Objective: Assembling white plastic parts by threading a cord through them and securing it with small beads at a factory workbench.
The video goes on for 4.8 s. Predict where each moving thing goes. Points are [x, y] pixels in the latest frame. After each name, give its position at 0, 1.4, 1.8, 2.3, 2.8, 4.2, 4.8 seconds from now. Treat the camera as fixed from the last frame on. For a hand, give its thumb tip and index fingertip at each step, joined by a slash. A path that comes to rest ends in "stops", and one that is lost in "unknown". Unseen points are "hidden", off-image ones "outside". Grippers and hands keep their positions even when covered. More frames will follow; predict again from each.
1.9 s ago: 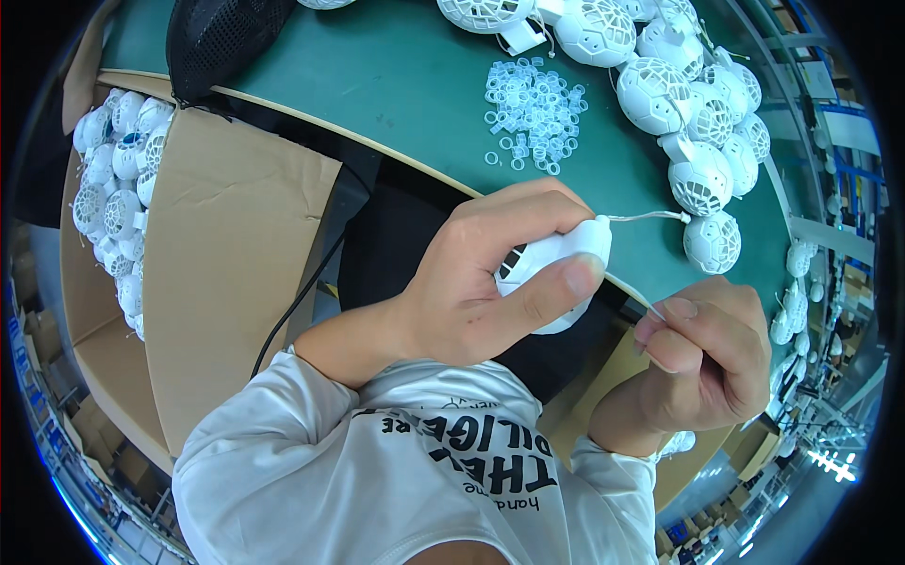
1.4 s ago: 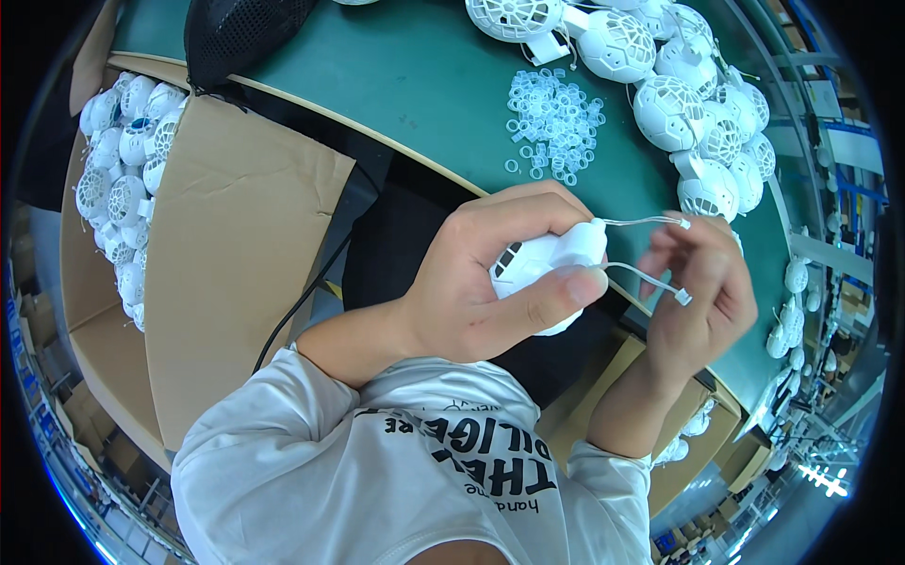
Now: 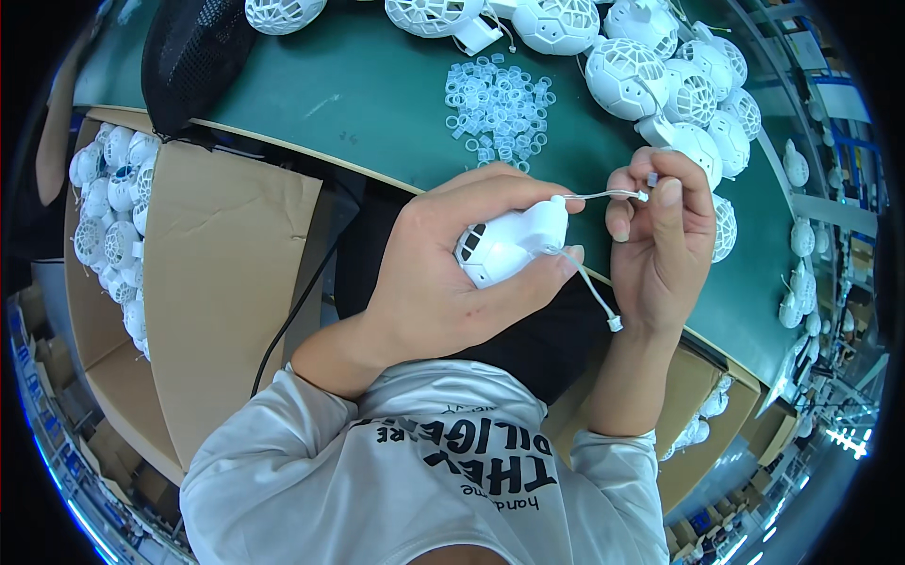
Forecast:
white perforated ball housing with wires: [506, 247] [511, 281] [547, 271] [529, 282] [527, 249] [646, 329] hidden
small clear plastic ring: [652, 179] [595, 236] [616, 266] hidden hidden hidden hidden
left hand: [553, 256]/[566, 200] [541, 277]/[599, 245] [572, 262]/[586, 210] [571, 300]/[573, 232] [572, 275]/[564, 231] [631, 357]/[612, 200] [616, 345]/[650, 226]
right hand: [666, 182]/[650, 152] [658, 265]/[659, 178] [696, 301]/[700, 233] [631, 304]/[660, 273] [650, 289]/[670, 256] [646, 320]/[708, 251] [750, 261]/[794, 252]

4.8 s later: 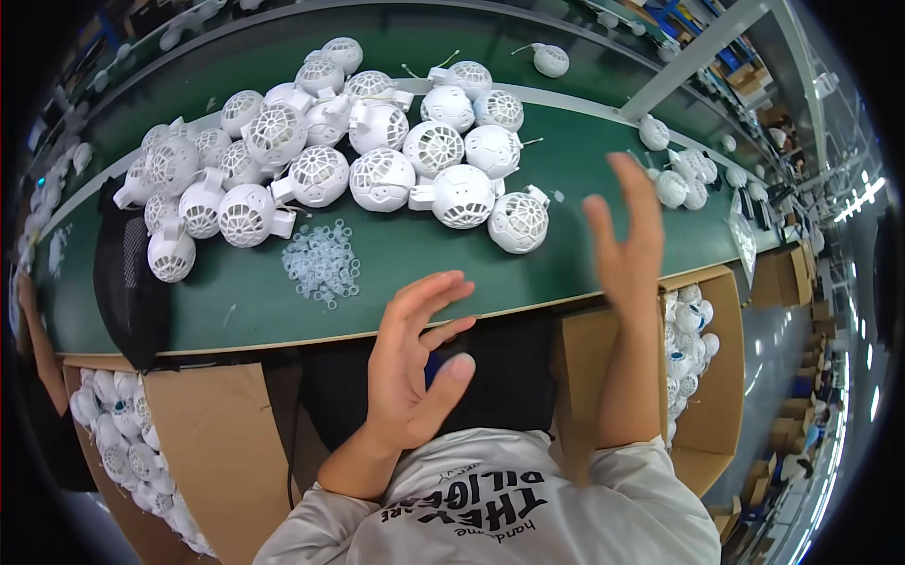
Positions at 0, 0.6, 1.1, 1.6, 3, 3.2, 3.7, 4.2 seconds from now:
white perforated ball housing with wires: [518, 222] [446, 344] [427, 360] [441, 375] [357, 353] [357, 352] [361, 365] [378, 362]
small clear plastic ring: hidden hidden hidden hidden hidden [403, 263] [400, 289] [415, 287]
left hand: [474, 359]/[443, 267] [470, 363]/[454, 290] [444, 378]/[411, 285] [453, 391]/[450, 328] [368, 355]/[312, 275] [369, 351]/[312, 273] [373, 374]/[309, 285] [397, 369]/[345, 289]
right hand: [586, 204]/[616, 159] [465, 373]/[455, 313] [477, 316]/[473, 315] [458, 323]/[428, 284] [393, 258]/[378, 248] [404, 269]/[392, 253] [409, 294]/[394, 276] [413, 303]/[402, 286]

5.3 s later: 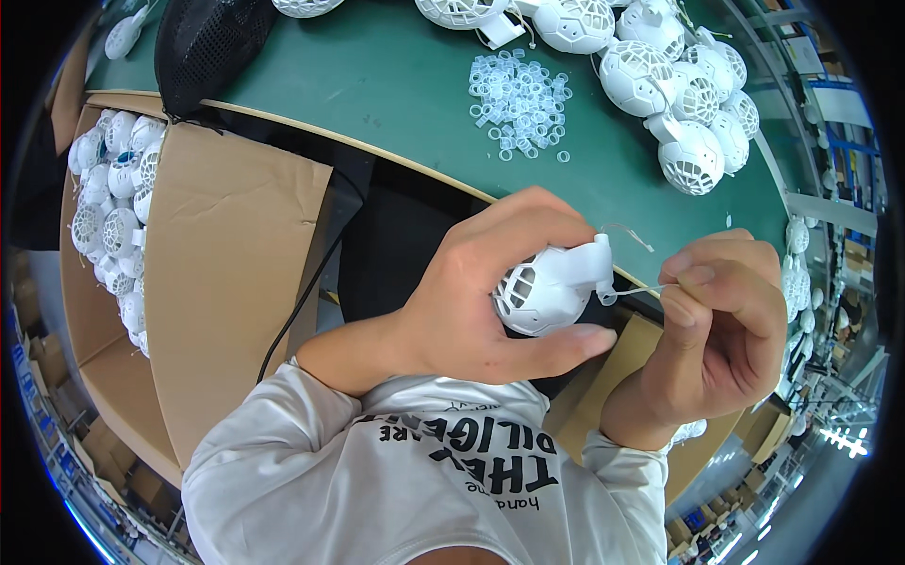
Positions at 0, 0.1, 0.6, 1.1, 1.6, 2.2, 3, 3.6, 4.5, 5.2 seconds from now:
white perforated ball housing with wires: [546, 290] [546, 283] [523, 244] [469, 232] [498, 244] [506, 246] [515, 268] [518, 286] [549, 279] [563, 282]
small clear plastic ring: [563, 157] [563, 157] [563, 157] [563, 157] [636, 186] [644, 204] [641, 227] [640, 231] [614, 253] [613, 290]
left hand: [583, 315]/[595, 244] [584, 313]/[594, 245] [571, 275]/[572, 227] [497, 237]/[529, 194] [541, 261]/[572, 186] [552, 266]/[575, 189] [555, 277]/[583, 193] [547, 297]/[589, 230] [566, 270]/[597, 241] [604, 323]/[592, 259]
right hand: [659, 288]/[689, 280] [650, 294]/[680, 282] [640, 274]/[669, 265] [592, 181]/[601, 163] [625, 194]/[630, 176] [643, 221]/[655, 195] [608, 233]/[639, 209] [609, 239]/[634, 205] [657, 295]/[666, 229] [653, 298]/[661, 243]

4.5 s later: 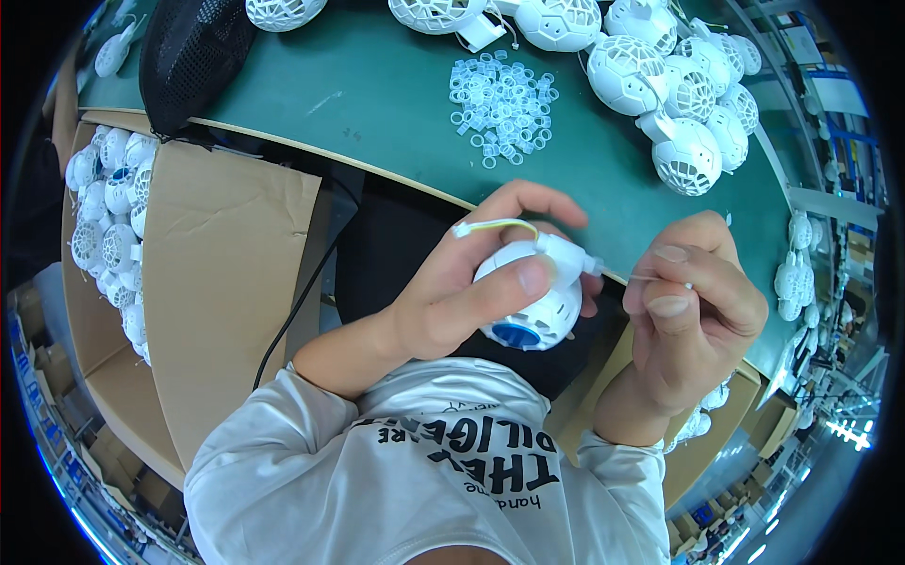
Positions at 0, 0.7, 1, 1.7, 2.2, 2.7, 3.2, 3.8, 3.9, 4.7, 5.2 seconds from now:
white perforated ball housing with wires: [529, 294] [545, 296] [533, 294] [535, 292] [561, 286] [603, 316] [775, 279] hidden hidden hidden hidden
white perforated ball housing with wires: [686, 157] [686, 157] [686, 157] [686, 157] [686, 157] [686, 157] [686, 157] [686, 157] [686, 157] [519, 273] [445, 261]
small clear plastic ring: [597, 266] [598, 302] hidden hidden hidden hidden hidden hidden hidden hidden hidden
left hand: [545, 284]/[583, 249] [591, 334]/[578, 268] [572, 334]/[571, 266] [571, 309]/[571, 260] [595, 322]/[589, 265] [618, 375]/[635, 255] [595, 322]/[612, 230] [568, 312]/[596, 258] [569, 313]/[597, 262] [551, 293]/[548, 204] [471, 213]/[489, 220]
right hand: [641, 311]/[652, 239] [636, 314]/[646, 255] [627, 336]/[643, 272] [613, 338]/[647, 306] [668, 324]/[664, 305] [706, 352]/[703, 336] [795, 322]/[808, 323] [687, 183]/[741, 144] [678, 182]/[733, 142] [573, 327]/[640, 259] [553, 158]/[555, 141]

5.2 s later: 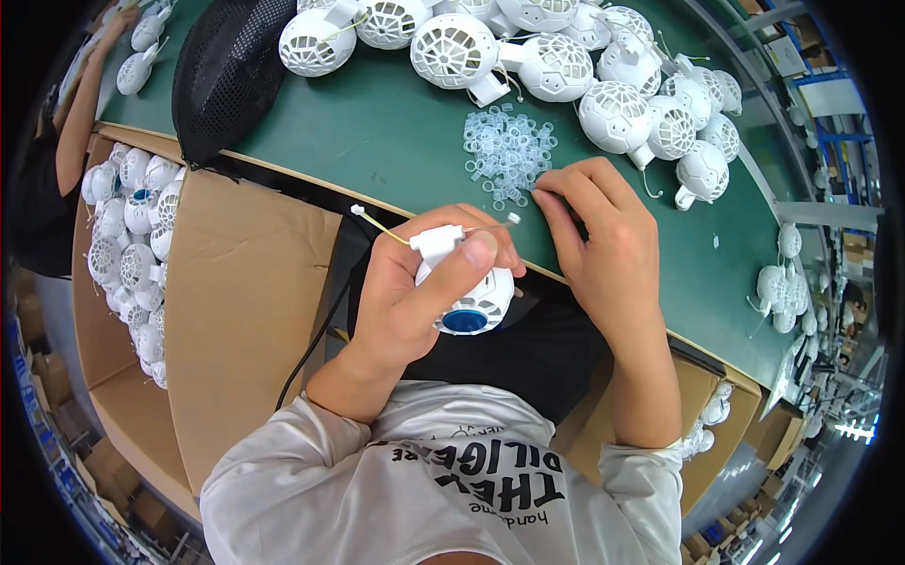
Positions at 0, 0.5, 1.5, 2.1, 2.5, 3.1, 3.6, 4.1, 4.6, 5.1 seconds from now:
white perforated ball housing with wires: [465, 290] [484, 289] [522, 283] [547, 302] [571, 306] [552, 308] [479, 278] [485, 274] [498, 279] [505, 305]
small clear plastic ring: hidden hidden [617, 234] [609, 295] [615, 300] hidden hidden hidden hidden hidden
small clear plastic ring: hidden hidden hidden hidden hidden hidden hidden [607, 195] [621, 232] [602, 251]
left hand: [487, 248]/[502, 254] [524, 263]/[524, 258] [564, 263]/[557, 241] [581, 315]/[596, 260] [605, 318]/[606, 277] [597, 343]/[590, 282] [526, 285]/[513, 204] [532, 281]/[534, 206] [547, 286]/[550, 214] [552, 311]/[568, 242]
right hand: [553, 197]/[555, 183] [582, 194]/[590, 187] [617, 240]/[622, 217] [651, 338]/[668, 295] [639, 329]/[667, 281] [684, 293]/[685, 247] [564, 188]/[569, 177] [612, 202]/[610, 187] [609, 239]/[624, 213] [587, 260]/[599, 227]

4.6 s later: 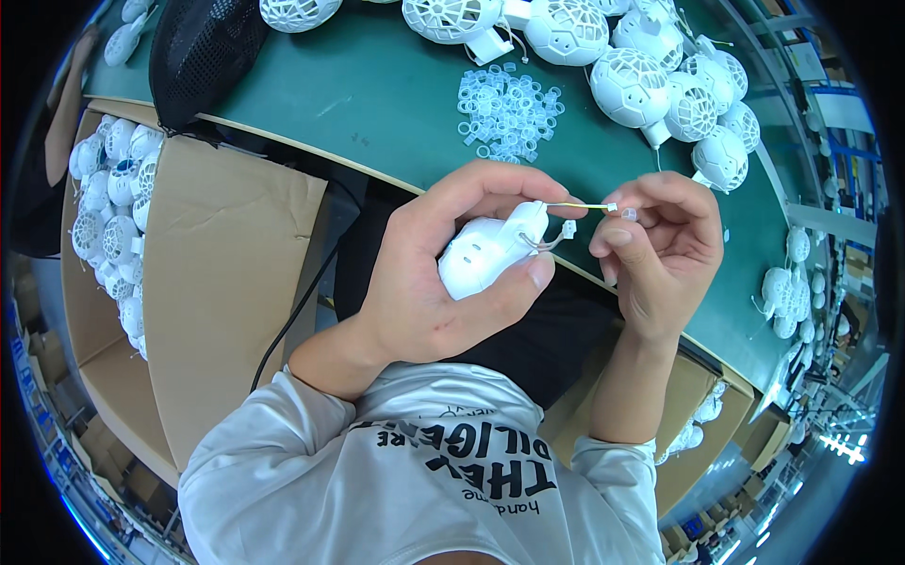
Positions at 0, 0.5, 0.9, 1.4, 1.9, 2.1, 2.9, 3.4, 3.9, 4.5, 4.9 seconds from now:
white perforated ball housing with wires: [488, 257] [497, 285] [525, 281] [551, 286] [567, 282] [553, 275] [531, 288] [526, 289] [703, 286] hidden hidden
white perforated ball housing with wires: [720, 158] [720, 158] [720, 158] [720, 158] [720, 158] [720, 158] [720, 158] [720, 158] [720, 158] [720, 158] [745, 202]
small clear plastic ring: [629, 215] [606, 234] [605, 254] [606, 293] hidden hidden hidden hidden hidden hidden hidden
left hand: [542, 270]/[550, 188] [546, 299]/[568, 220] [546, 294]/[570, 195] [552, 292]/[577, 224] [595, 317]/[594, 255] [587, 299]/[585, 243] [572, 322]/[576, 267] [567, 334]/[565, 249] [586, 392]/[580, 196] [577, 311]/[602, 231] [623, 300]/[631, 235]
right hand: [615, 222]/[633, 193] [589, 242]/[605, 207] [651, 255]/[683, 232] [641, 288]/[703, 274] [681, 297]/[698, 283] [654, 294]/[667, 272] [626, 342]/[695, 314] [530, 382]/[609, 273] [665, 300]/[732, 276] [761, 266]/[802, 267] [693, 187]/[742, 156]

